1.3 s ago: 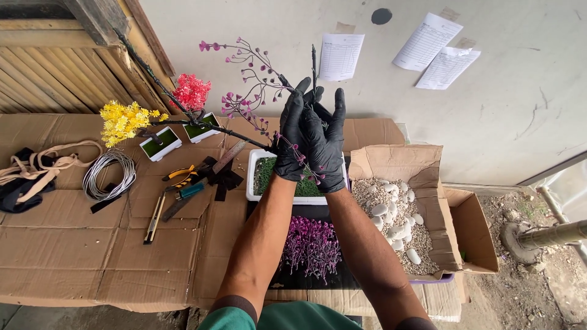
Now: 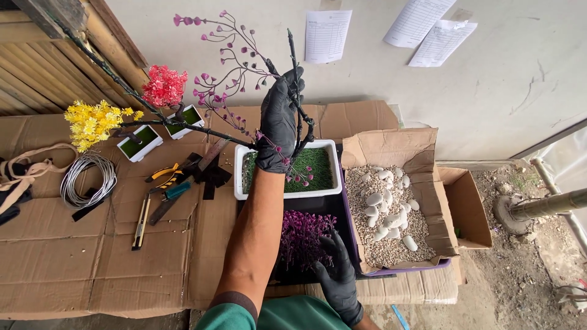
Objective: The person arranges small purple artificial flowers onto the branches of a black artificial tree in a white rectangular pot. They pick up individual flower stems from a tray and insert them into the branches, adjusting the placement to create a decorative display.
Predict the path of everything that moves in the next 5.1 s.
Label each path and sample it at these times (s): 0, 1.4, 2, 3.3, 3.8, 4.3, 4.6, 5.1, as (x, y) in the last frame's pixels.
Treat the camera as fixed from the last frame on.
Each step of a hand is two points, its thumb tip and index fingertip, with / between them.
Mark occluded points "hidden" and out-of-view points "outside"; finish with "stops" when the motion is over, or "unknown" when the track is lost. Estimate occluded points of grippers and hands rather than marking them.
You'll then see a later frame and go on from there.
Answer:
left hand: (280, 85)/(295, 70) (299, 82)/(297, 73) (288, 78)/(290, 72) (306, 114)/(302, 93) (317, 164)/(310, 143) (233, 183)/(228, 169) (240, 150)/(227, 134) (252, 140)/(244, 128)
right hand: (318, 263)/(335, 233) (308, 135)/(303, 110) (308, 133)/(303, 111) (310, 145)/(310, 114) (335, 168)/(342, 137) (313, 240)/(311, 223) (317, 266)/(313, 256) (298, 277)/(294, 263)

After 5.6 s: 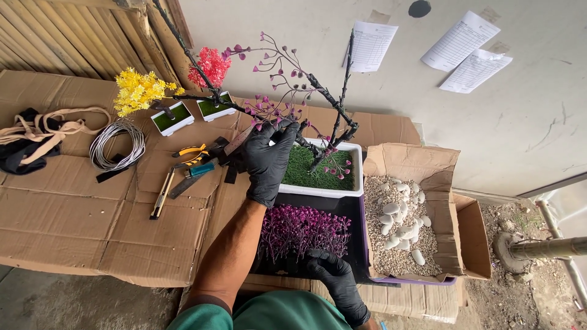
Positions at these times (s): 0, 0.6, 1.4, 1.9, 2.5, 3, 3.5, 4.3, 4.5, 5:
left hand: (295, 127)/(292, 120) (291, 139)/(286, 132) (310, 141)/(311, 134) (293, 132)/(298, 129) (301, 128)/(292, 121) (300, 129)/(295, 129) (297, 136)/(286, 125) (263, 244)/(255, 240) (273, 246)/(268, 244) (295, 242)/(281, 239)
right hand: (311, 266)/(310, 254) (311, 261)/(310, 249) (311, 156)/(317, 140) (309, 153)/(311, 142) (307, 150)/(312, 142) (308, 148)/(318, 143) (308, 156)/(316, 144) (311, 247)/(314, 239) (296, 251)/(306, 251) (305, 254)/(308, 256)

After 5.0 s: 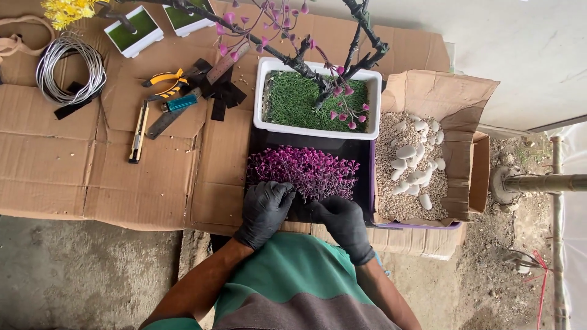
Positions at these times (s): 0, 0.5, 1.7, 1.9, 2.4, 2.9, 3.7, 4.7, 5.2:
purple artificial flower sprig: hidden (355, 185) (388, 143) (479, 91) outside outside outside outside outside
left hand: (299, 191)/(283, 188) (314, 213)/(313, 204) (312, 185)/(309, 180) (320, 156)/(319, 126) (354, 101)/(354, 67) (362, 54)/(369, 22) (344, 11)/(374, 13) (336, 58)/(350, 43) (320, 160)/(325, 151)
right hand: (310, 203)/(313, 204) (317, 204)/(324, 198) (354, 175)/(356, 173) (409, 127)/(405, 129) outside outside outside outside (390, 151)/(390, 139)

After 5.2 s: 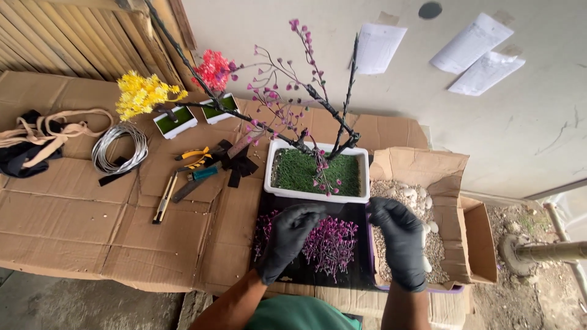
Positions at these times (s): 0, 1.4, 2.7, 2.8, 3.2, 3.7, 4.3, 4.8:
purple artificial flower sprig: hidden (292, 247) (268, 209) (262, 201) (216, 172) (251, 153) (257, 148) (260, 147)
left hand: (319, 217)/(322, 210) (290, 254)/(277, 257) (305, 222)/(298, 215) (300, 216)/(294, 211) (261, 176)/(265, 185) (268, 151)/(266, 163) (293, 145)/(285, 141) (293, 145)/(288, 141)
right hand: (374, 210)/(373, 201) (311, 267)/(309, 270) (303, 223)/(303, 224) (298, 221)/(298, 221) (291, 188)/(290, 186) (306, 144)/(310, 133) (298, 141)/(299, 136) (301, 142)/(303, 136)

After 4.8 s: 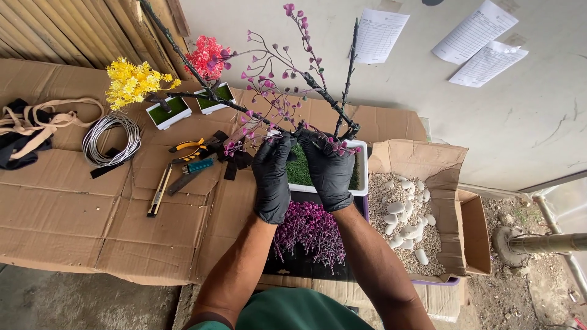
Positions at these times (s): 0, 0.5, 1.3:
purple artificial flower sprig: (255, 141) (259, 153) (260, 152)
left hand: (290, 139)/(285, 135) (281, 144)/(278, 143) (270, 151)/(271, 143)

